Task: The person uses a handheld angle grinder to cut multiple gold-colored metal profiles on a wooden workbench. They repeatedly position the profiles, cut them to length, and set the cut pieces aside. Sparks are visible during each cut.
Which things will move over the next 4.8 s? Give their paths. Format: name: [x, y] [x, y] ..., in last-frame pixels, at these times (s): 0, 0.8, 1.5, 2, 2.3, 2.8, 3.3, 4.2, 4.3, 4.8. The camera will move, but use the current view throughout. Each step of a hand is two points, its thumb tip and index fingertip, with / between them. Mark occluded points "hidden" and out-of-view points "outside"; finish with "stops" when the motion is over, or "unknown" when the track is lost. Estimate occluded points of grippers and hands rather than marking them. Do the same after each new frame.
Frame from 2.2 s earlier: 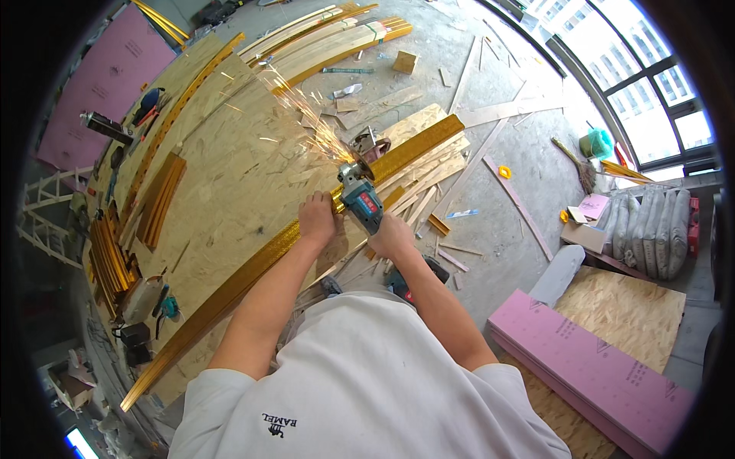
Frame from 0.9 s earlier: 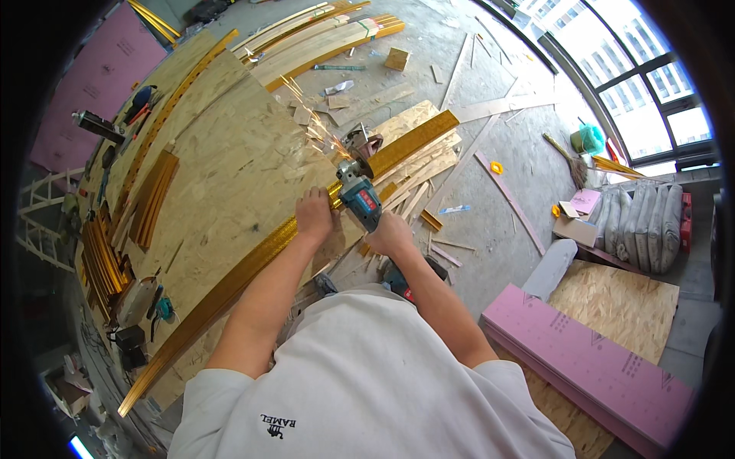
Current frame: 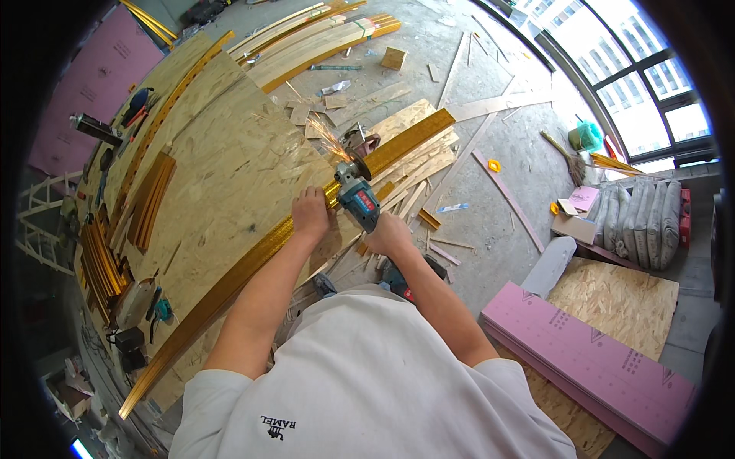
teal cordless angle grinder: [362, 207] [368, 212] [370, 210] [370, 208] [371, 206] [372, 206] [375, 212] [450, 217] [458, 233] [469, 282]
long gold metal profile: [276, 240] [280, 237] [281, 237] [281, 237] [282, 237] [283, 235] [284, 236] [279, 228] [279, 228] [319, 205]
right hand: [377, 236]/[381, 230] [378, 241]/[387, 231] [380, 238]/[387, 231] [377, 238]/[389, 231] [378, 237]/[390, 231] [378, 236]/[390, 230] [384, 240]/[394, 234] [437, 237]/[444, 232] [446, 252]/[452, 249] [456, 296]/[459, 298]

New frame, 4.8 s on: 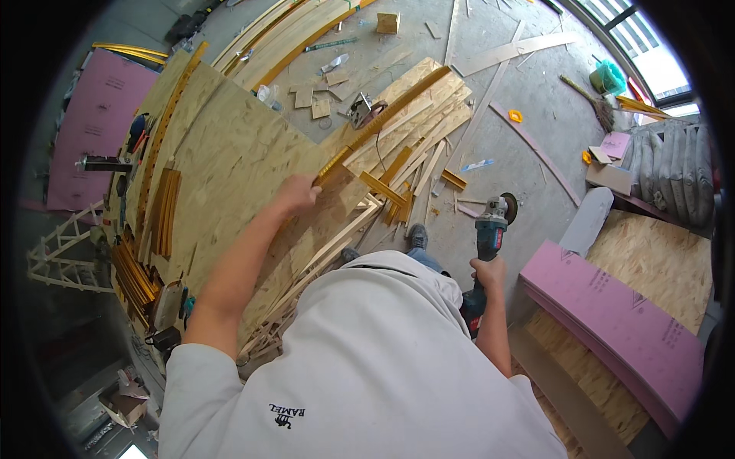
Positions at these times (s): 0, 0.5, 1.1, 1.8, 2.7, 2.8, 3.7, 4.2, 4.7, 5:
teal cordless angle grinder: [488, 244] [476, 234] [439, 203] [346, 186] [349, 179] [349, 179] [351, 179] [351, 180] [426, 163] [441, 178]
long gold metal profile: [314, 185] [306, 175] [308, 173] [308, 177] [278, 218] [277, 218] [280, 215] [281, 215] [313, 175] [290, 201]
left hand: [318, 189]/[314, 182] [313, 178]/[306, 173] [312, 177]/[305, 172] [313, 182]/[307, 179] [319, 180]/[313, 176] [319, 180]/[313, 176] [321, 179]/[314, 176] [321, 180]/[315, 176] [320, 178]/[312, 173] [312, 177]/[303, 166]
right hand: [475, 261]/[479, 264] [467, 254]/[472, 255] [438, 227]/[448, 215] [366, 211]/[369, 201] [362, 208]/[373, 198] [362, 209]/[373, 198] [364, 209]/[374, 201] [364, 211]/[373, 201] [411, 189]/[427, 180] [428, 200]/[441, 194]

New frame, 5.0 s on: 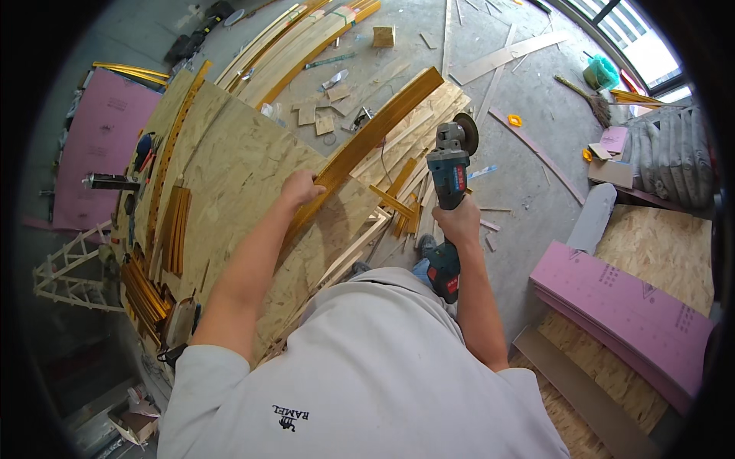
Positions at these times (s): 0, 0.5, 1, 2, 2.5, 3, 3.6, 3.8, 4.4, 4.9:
teal cordless angle grinder: [450, 185] [448, 185] [393, 175] [351, 183] stops
long gold metal profile: [302, 215] [295, 218] [278, 229] stops
right hand: [439, 207]/[451, 201] [441, 206]/[449, 197] [399, 201]/[412, 188] [369, 205]/[375, 197] [370, 206]/[375, 199] [371, 205]/[376, 197] [371, 204]/[376, 198] [371, 205]/[376, 199] [376, 208]/[379, 202] [377, 209]/[382, 202]

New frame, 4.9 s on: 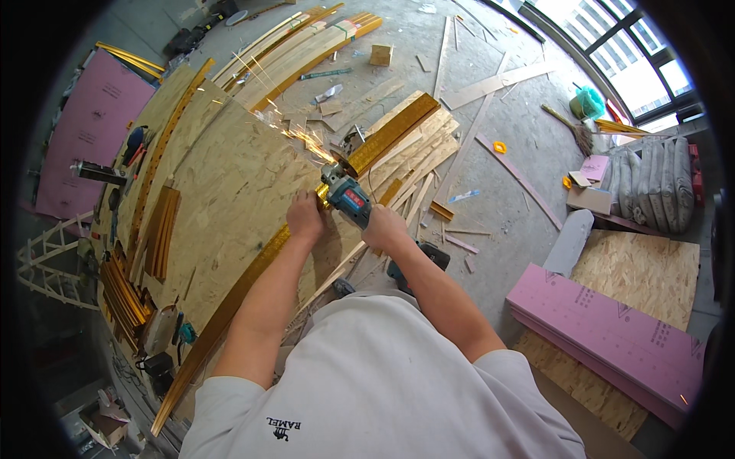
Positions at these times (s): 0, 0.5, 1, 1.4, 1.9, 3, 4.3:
teal cordless angle grinder: [353, 203] [356, 206] [357, 206] [359, 207] [396, 196] [493, 287] [480, 295]
long gold metal profile: [277, 242] [277, 242] [278, 241] [278, 241] [273, 247] [244, 292] [281, 258]
left hand: [324, 213]/[315, 196] [325, 214]/[315, 200] [323, 214]/[315, 199] [325, 213]/[315, 199] [328, 211]/[316, 197] [248, 307]/[233, 287] [280, 269]/[275, 263]
right hand: [373, 230]/[377, 223] [375, 232]/[379, 226] [377, 235]/[380, 229] [376, 236]/[381, 231] [400, 224]/[409, 213] [482, 305]/[486, 308] [470, 310]/[474, 314]

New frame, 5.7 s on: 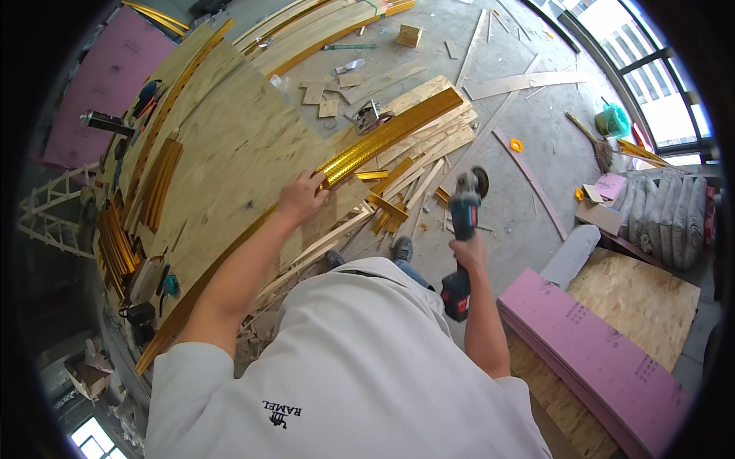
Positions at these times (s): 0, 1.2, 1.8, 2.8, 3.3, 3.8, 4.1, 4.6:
teal cordless angle grinder: [464, 219] [357, 184] [358, 184] [359, 182] [358, 181] [359, 182] stops
long gold metal profile: [320, 180] [274, 218] stops
right hand: [455, 244]/[462, 240] [366, 211]/[376, 202] [364, 213]/[376, 203] [368, 212]/[376, 203] [368, 211]/[376, 203] [370, 211]/[377, 203] [374, 214]/[382, 207] [375, 215]/[382, 209]

